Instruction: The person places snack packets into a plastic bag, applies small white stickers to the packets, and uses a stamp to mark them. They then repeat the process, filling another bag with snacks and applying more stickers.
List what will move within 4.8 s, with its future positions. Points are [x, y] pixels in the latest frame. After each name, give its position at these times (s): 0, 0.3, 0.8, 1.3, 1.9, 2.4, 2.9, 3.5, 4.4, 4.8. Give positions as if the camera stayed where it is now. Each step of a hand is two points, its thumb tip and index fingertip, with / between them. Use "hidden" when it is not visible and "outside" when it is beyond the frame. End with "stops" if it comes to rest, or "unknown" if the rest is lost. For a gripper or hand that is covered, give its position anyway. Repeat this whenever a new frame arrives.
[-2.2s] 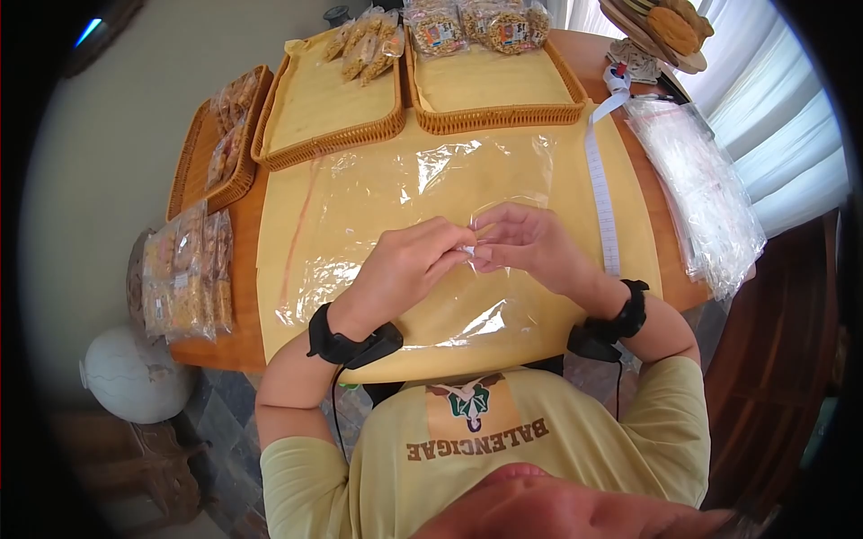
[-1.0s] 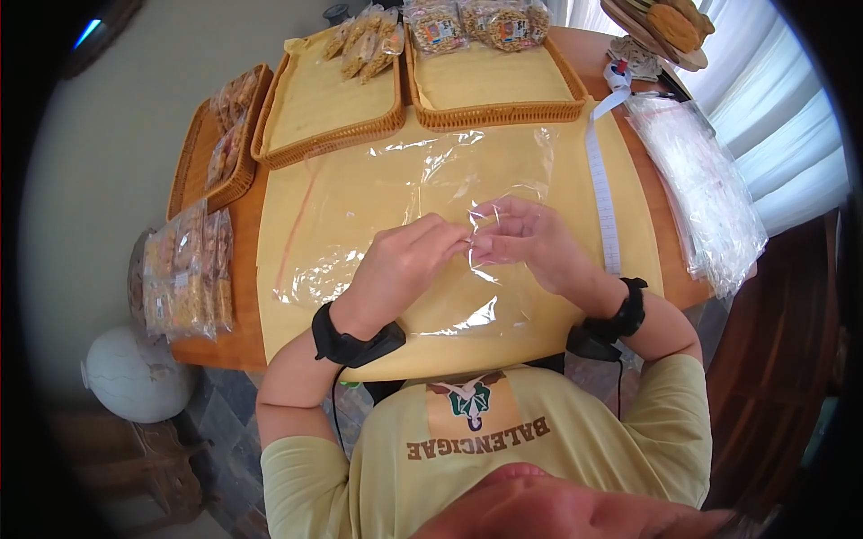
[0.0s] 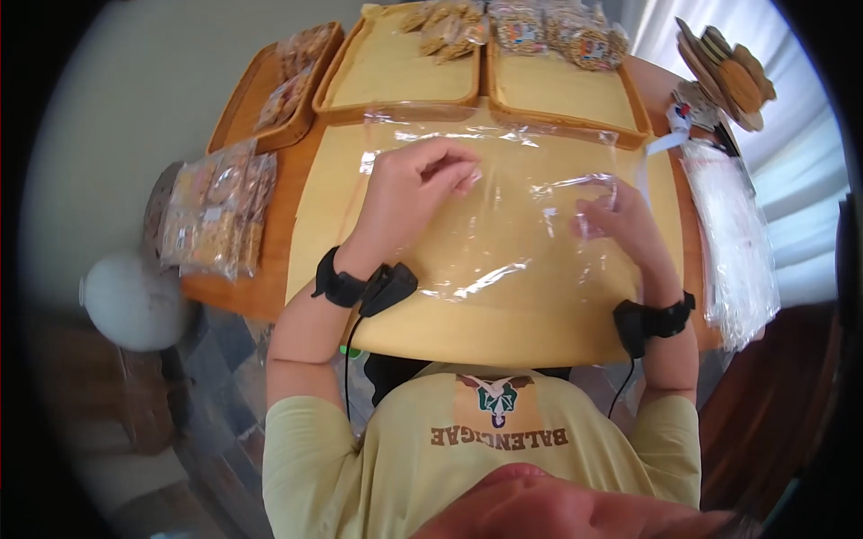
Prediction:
clear plastic bag with red seal strip: [496, 209] [459, 240] stops
small white sticker: [476, 175] [357, 132] [307, 356] [318, 353] [311, 352] [319, 352] [329, 362] [316, 356] [352, 312] [351, 308]
large yellow paper sheet: [485, 243] [485, 243] [485, 243] [463, 221] [455, 214] [462, 240] [466, 235] [469, 234] [445, 197] [450, 201]
left hand: [466, 169]/[469, 163] [335, 132]/[343, 114] [296, 353]/[296, 343] [308, 358]/[306, 345] [298, 353]/[298, 345] [310, 356]/[308, 347] [315, 341]/[330, 345] [306, 341]/[314, 328] [346, 311]/[342, 305] [348, 319]/[344, 311]
right hand: [582, 201]/[581, 188] [641, 179]/[644, 194] [439, 372]/[392, 348] [423, 347]/[409, 334] [429, 311]/[430, 313] [411, 371]/[398, 339] [414, 357]/[382, 338] [397, 352]/[404, 342] [392, 284]/[392, 279] [391, 286]/[392, 281]

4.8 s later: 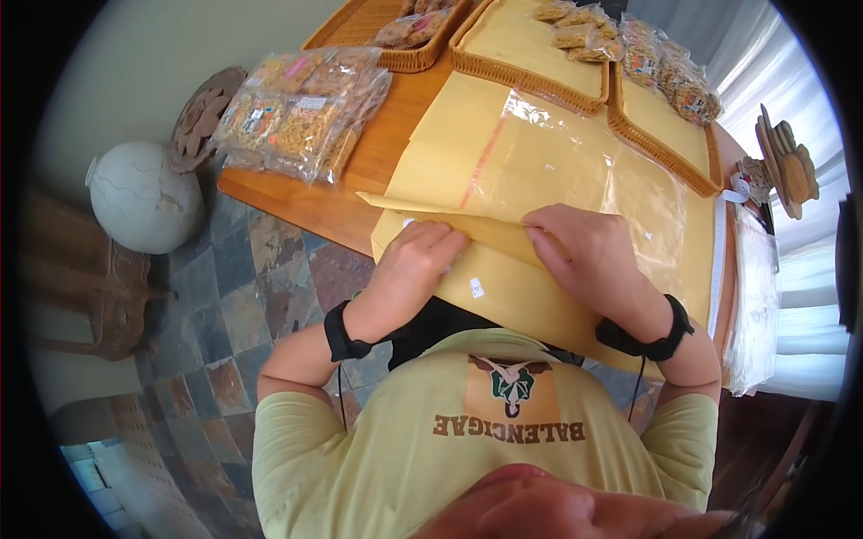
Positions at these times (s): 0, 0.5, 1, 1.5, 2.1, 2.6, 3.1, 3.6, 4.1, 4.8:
clear plastic bag with red seal strip: [583, 178] [583, 178] [583, 178] [583, 178] [600, 213] [603, 210] [612, 217] [636, 233] [684, 254] [729, 274]
large yellow paper sheet: [560, 182] [564, 180] [558, 219] [577, 228] stops
left hand: [450, 260]/[453, 250] [443, 243]/[443, 224] [420, 287]/[437, 268] [441, 304]/[461, 275] [514, 185]/[496, 174] [530, 201]/[521, 186] [528, 186]/[530, 178] [504, 214]/[532, 196] [529, 247]/[585, 200] [584, 281]/[642, 221]
right hand: [538, 233]/[539, 229] [540, 237]/[538, 228] [522, 283]/[529, 276] [543, 352]/[534, 305] [662, 321]/[662, 297] [675, 320]/[676, 305] [688, 304]/[690, 288] [724, 300]/[718, 293] [787, 288]/[783, 273] [828, 302]/[827, 272]

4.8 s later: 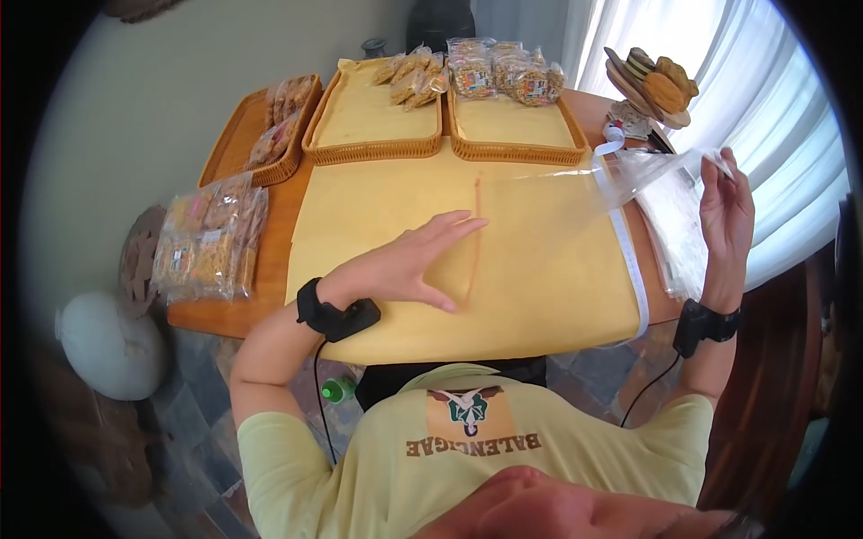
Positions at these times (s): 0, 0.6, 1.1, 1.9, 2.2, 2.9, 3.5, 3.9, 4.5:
clear plastic bag with red seal strip: [587, 222] [588, 200] [559, 185] [545, 239] [549, 231] [519, 214] [513, 216] [511, 221] [532, 224]
snack packet with pink label: [271, 144] [271, 144] [271, 144] [271, 144] [271, 144] [271, 144] [278, 138] [269, 136] [443, 208]
left hand: [454, 298]/[481, 224] [417, 253]/[483, 199] [478, 231]/[487, 236] [468, 201]/[463, 213] [471, 191]/[468, 203] [353, 107]/[336, 95] [272, 149]/[266, 137] [248, 122]/[242, 121] [410, 204]/[408, 194]
right hand: [736, 172]/[720, 147] [740, 63]/[728, 44] [692, 50]/[679, 34] [497, 284]/[475, 262] [483, 271]/[485, 265] [492, 232]/[508, 240] [475, 256]/[485, 259] [464, 267]/[477, 265] [490, 261]/[489, 253]

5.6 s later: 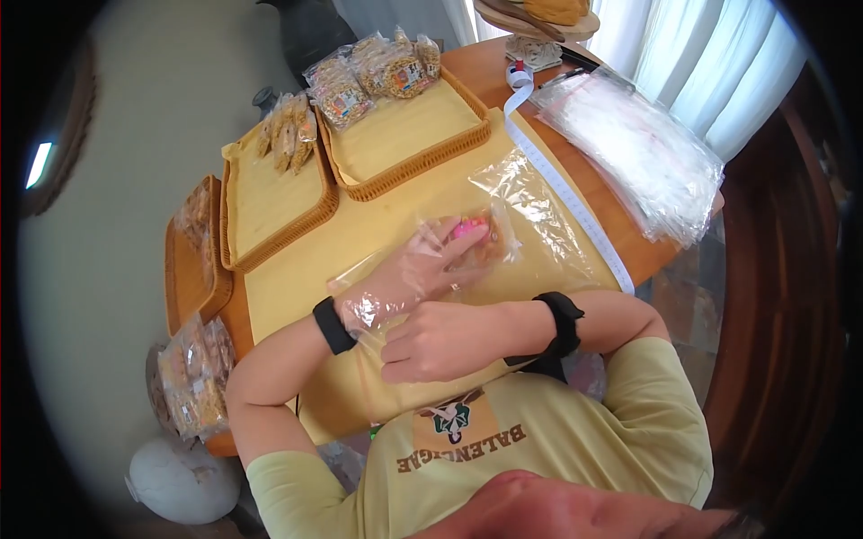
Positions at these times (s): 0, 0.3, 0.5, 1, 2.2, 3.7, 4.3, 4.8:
clear plastic bag with red seal strip: [479, 256] [487, 261] [488, 266] [496, 265] [451, 267] [437, 267] [450, 264] [474, 265]
snack packet with pink label: [477, 237] [490, 203] [506, 201] [512, 202] [501, 206] stops
snack packet with pink label: [196, 266] [196, 266] [196, 266] [196, 266] [196, 266] [199, 272] [337, 350] [499, 292]
left hand: [454, 283]/[493, 265] [482, 268]/[511, 217] [494, 264]/[527, 221] [480, 251]/[525, 234] [374, 305]/[393, 289] [204, 283]/[178, 260] [324, 339]/[332, 307] [486, 285]/[503, 260]
right hand: [412, 374]/[412, 363] [395, 367]/[400, 358] [394, 371]/[396, 360] [405, 378]/[404, 371] [406, 349]/[410, 342] [397, 353]/[398, 346] [396, 347]/[397, 343] [399, 373]/[398, 364]

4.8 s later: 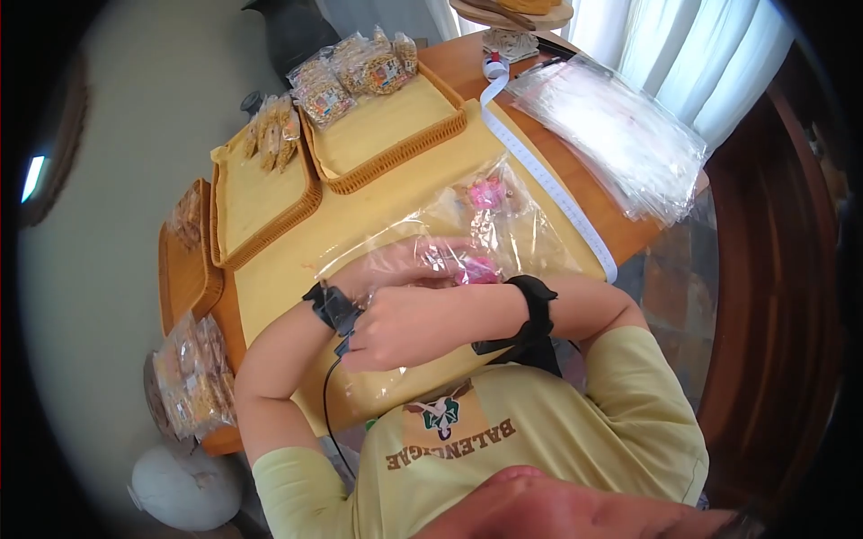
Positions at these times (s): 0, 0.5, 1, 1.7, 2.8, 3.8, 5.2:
clear plastic bag with red seal strip: [452, 249] [443, 247] [446, 251] [426, 244] [426, 244] [452, 247] [455, 253]
snack packet with pink label: [476, 274] [510, 237] [512, 202] stops
golden snack packet with white label: hidden hidden hidden hidden [272, 138] [391, 272] [532, 271]
left hand: [462, 266]/[480, 242] [481, 234]/[487, 194] [451, 278]/[485, 253] [359, 280]/[379, 236] [270, 154]/[265, 127] [379, 262]/[388, 240] [497, 261]/[535, 228]
right hand: [378, 355]/[377, 345] [363, 363]/[357, 353] [454, 378]/[411, 338] [387, 359]/[344, 333] [387, 350]/[404, 336] [380, 360]/[391, 346] [389, 385]/[400, 368]

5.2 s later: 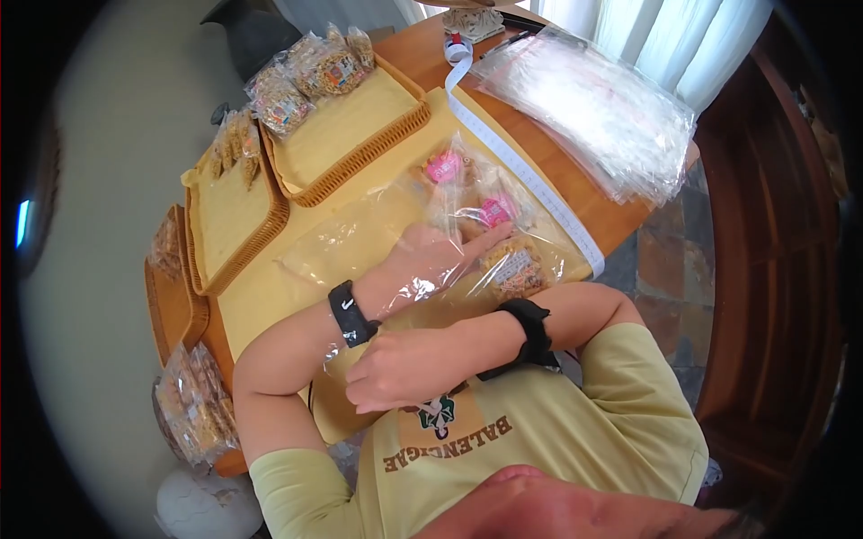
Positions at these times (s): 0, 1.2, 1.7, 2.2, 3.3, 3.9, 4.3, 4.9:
clear plastic bag with red seal strip: [425, 263] [428, 259] [434, 260] [417, 282] [417, 239] [417, 239] [417, 234] [434, 225]
golden snack packet with white label: [512, 269] [523, 256] [536, 232] stops
round grain snack packet with colorful label: [280, 109] [280, 109] [280, 109] [280, 109] [289, 114] [263, 132] [268, 309] [303, 278]
left hand: [473, 263]/[510, 225] [484, 271]/[520, 235] [464, 272]/[503, 236] [385, 282]/[400, 240] [289, 115]/[271, 106] [257, 129]/[233, 130] [247, 295]/[239, 268] [284, 268]/[289, 248]
right hand: [369, 410]/[378, 392] [430, 364]/[423, 357] [445, 393]/[408, 376] [493, 295]/[475, 221] [535, 264]/[526, 233] [436, 364]/[387, 342] [340, 331]/[344, 310] [372, 310]/[357, 292]

